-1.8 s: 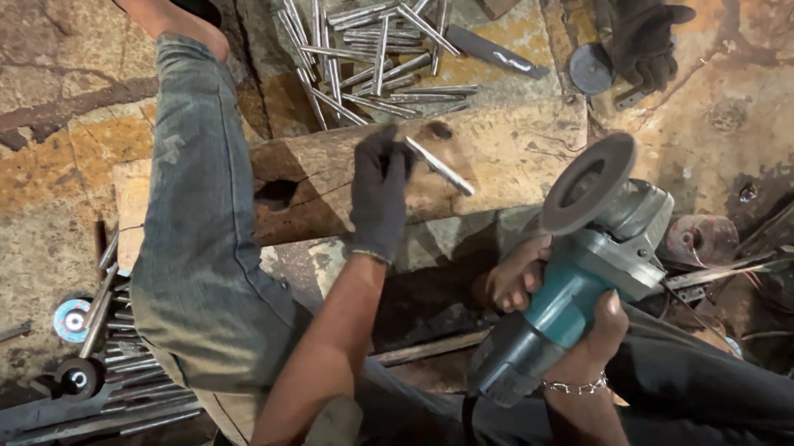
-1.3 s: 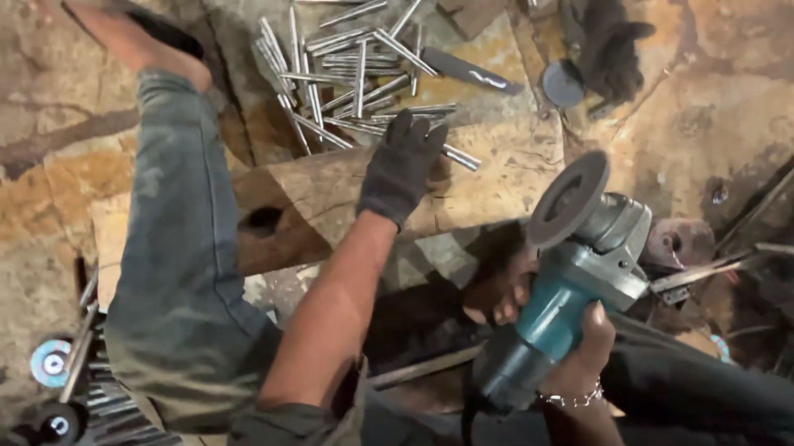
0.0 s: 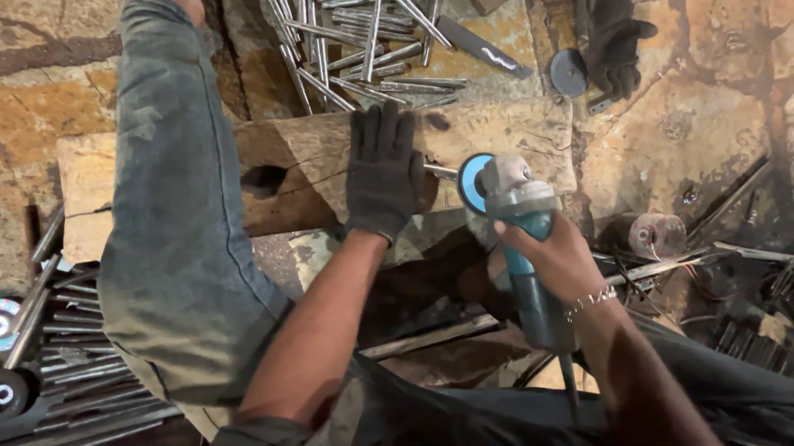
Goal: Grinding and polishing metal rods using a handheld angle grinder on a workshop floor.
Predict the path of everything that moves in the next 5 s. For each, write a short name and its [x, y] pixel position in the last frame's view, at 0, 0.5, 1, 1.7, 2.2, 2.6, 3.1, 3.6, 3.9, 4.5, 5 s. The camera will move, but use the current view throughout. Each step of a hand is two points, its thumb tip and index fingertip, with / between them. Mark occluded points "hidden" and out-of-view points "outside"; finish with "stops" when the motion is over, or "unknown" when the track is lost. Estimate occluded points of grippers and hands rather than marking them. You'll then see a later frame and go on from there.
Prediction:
teal angle grinder: [526, 242] [515, 235] [515, 229] [514, 250] [508, 244] [516, 229] [521, 252] [523, 254] [505, 253] [505, 240] [511, 243]
shiny tapered steel rod: [422, 167] [417, 159] [438, 141] [423, 171] [428, 152] [449, 137] [459, 144] [427, 174] [417, 167] [434, 146] [464, 146]
left hand: [420, 160]/[412, 117] [427, 156]/[426, 106] [463, 103]/[471, 54] [419, 157]/[428, 108] [445, 125]/[445, 87] [473, 93]/[471, 58] [480, 79]/[476, 39] [418, 154]/[429, 105] [410, 171]/[423, 121] [453, 117]/[458, 77] [476, 77]/[469, 56]
right hand: [502, 228]/[523, 217] [492, 227]/[511, 212] [492, 226]/[512, 205] [495, 241]/[510, 227] [488, 243]/[509, 227] [498, 229]/[526, 218] [499, 260]/[533, 239] [505, 246]/[516, 235] [485, 248]/[501, 236] [484, 236]/[508, 223] [493, 249]/[515, 229]

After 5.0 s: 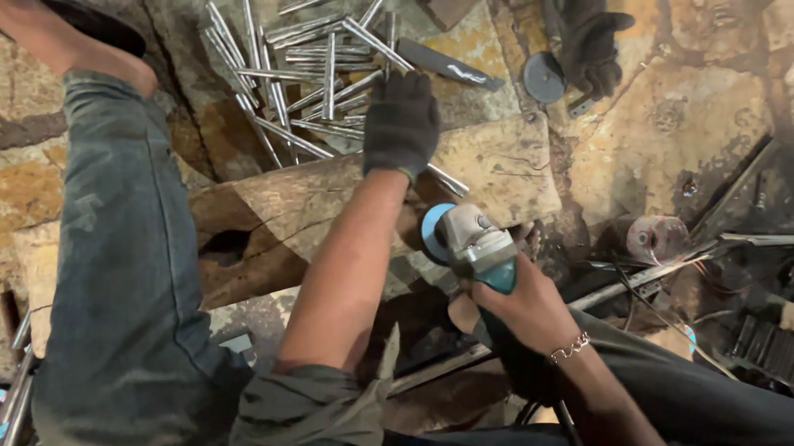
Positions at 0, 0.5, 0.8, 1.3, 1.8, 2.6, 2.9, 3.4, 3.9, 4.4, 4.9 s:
teal angle grinder: [491, 275] [540, 309] [566, 344] [572, 354] [571, 348] [544, 315] [508, 296] [475, 276] [468, 275] [480, 289] [485, 280]
shiny tapered steel rod: [434, 173] [415, 185] [394, 210] [398, 181] [392, 198] [395, 195] [391, 202] [376, 205] [384, 182] [410, 180] [395, 193]
left hand: [436, 103]/[426, 81] [444, 221]/[439, 184] [424, 217]/[417, 216] [364, 187]/[355, 170] [349, 201]/[354, 184] [346, 198]/[363, 174] [360, 180]/[346, 145] [368, 188]/[360, 145] [395, 139]/[390, 95] [404, 124]/[403, 80] [387, 159]/[389, 106]
right hand: [473, 286]/[496, 257] [556, 294]/[513, 282] [616, 343]/[533, 298] [621, 375]/[529, 322] [624, 376]/[531, 312] [557, 323]/[520, 288] [490, 290]/[492, 281] [447, 271]/[468, 248] [444, 275]/[470, 248] [454, 295]/[492, 262] [461, 276]/[482, 259]

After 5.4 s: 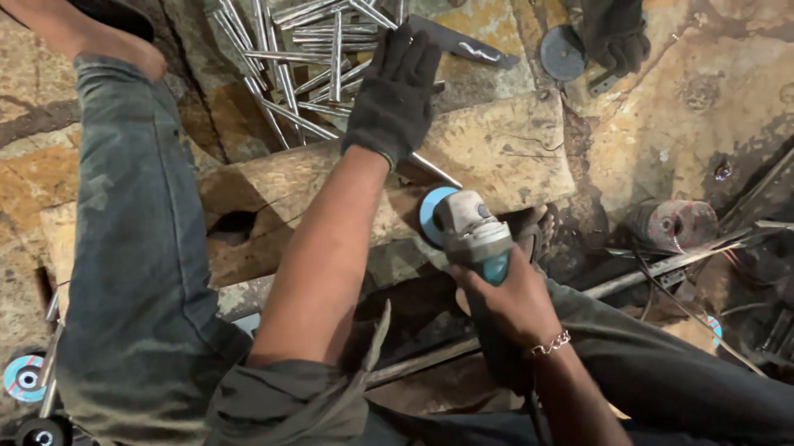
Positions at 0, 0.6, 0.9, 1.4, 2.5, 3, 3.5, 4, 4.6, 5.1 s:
teal angle grinder: [486, 270] [484, 255] [472, 254] [468, 260] [500, 251] [518, 259] [493, 255] [486, 249] [519, 259] [560, 282]
shiny tapered steel rod: [427, 165] [373, 191] [350, 188] [413, 161] [431, 143] [423, 178] [395, 203] [403, 159] [436, 142] [406, 166]
left hand: [428, 99]/[434, 41] [374, 168]/[355, 120] [377, 167]/[362, 122] [396, 99]/[383, 67] [420, 65]/[404, 11] [393, 143]/[395, 86] [373, 184]/[364, 134] [395, 118]/[386, 65] [391, 147]/[382, 116] [372, 175]/[381, 192]
right hand: [458, 271]/[488, 252] [457, 248]/[484, 227] [444, 251]/[474, 233] [438, 263]/[477, 244] [476, 248]/[508, 230] [494, 250]/[527, 242] [468, 249]/[500, 230] [458, 246]/[495, 238] [513, 245]/[508, 240] [600, 280]/[533, 256]

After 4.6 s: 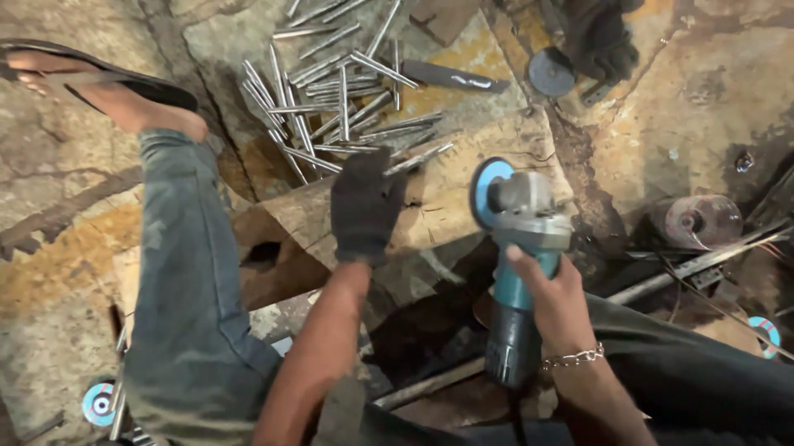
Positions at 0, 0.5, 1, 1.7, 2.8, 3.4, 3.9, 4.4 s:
teal angle grinder: [524, 266] [558, 283] [561, 304] [545, 304] [544, 304] [543, 305] [542, 299] [538, 294]
shiny tapered steel rod: [417, 160] [403, 178] [386, 182] [385, 178] [378, 179] [362, 158] [345, 108] [345, 108]
left hand: [395, 172]/[384, 146] [385, 200]/[396, 215] [381, 202]/[401, 203] [378, 202]/[402, 195] [372, 198]/[399, 196] [364, 177]/[375, 177] [361, 206]/[370, 210] outside
right hand: [514, 252]/[514, 250] [594, 278]/[531, 261] [610, 307]/[532, 264] [592, 315]/[515, 272] [586, 310]/[512, 272] [584, 310]/[511, 271] [582, 300]/[516, 266] [576, 262]/[515, 245]

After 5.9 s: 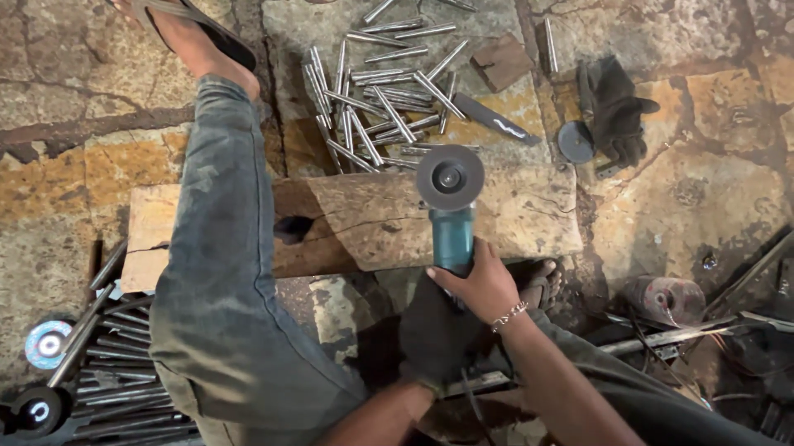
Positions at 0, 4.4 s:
teal angle grinder: [452, 235] [475, 221]
left hand: [483, 305]/[450, 272] [501, 293]/[472, 282]
right hand: [433, 272]/[469, 243] [532, 386]/[525, 368]

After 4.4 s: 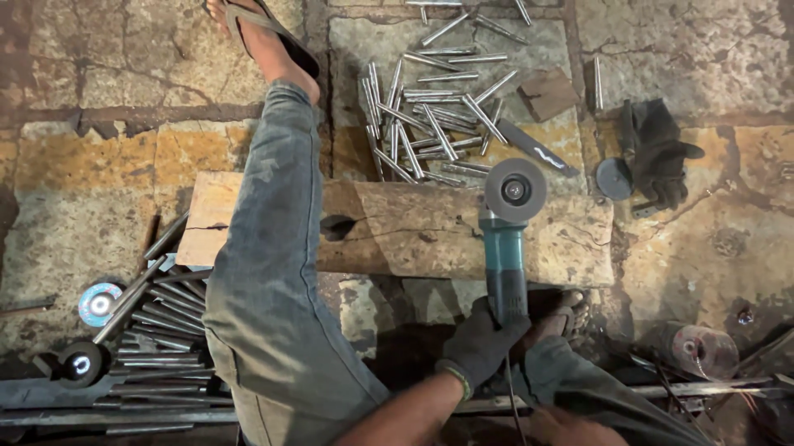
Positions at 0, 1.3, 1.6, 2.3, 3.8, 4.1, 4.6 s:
teal angle grinder: [506, 248] [506, 238] [506, 238] [506, 238] [506, 227] [497, 224] [515, 246]
left hand: [527, 321]/[497, 308] [353, 131]/[339, 140] [467, 184]/[468, 173] [438, 189]/[436, 185] [91, 324]/[68, 322] [122, 320]/[95, 318] [151, 318]/[138, 312]

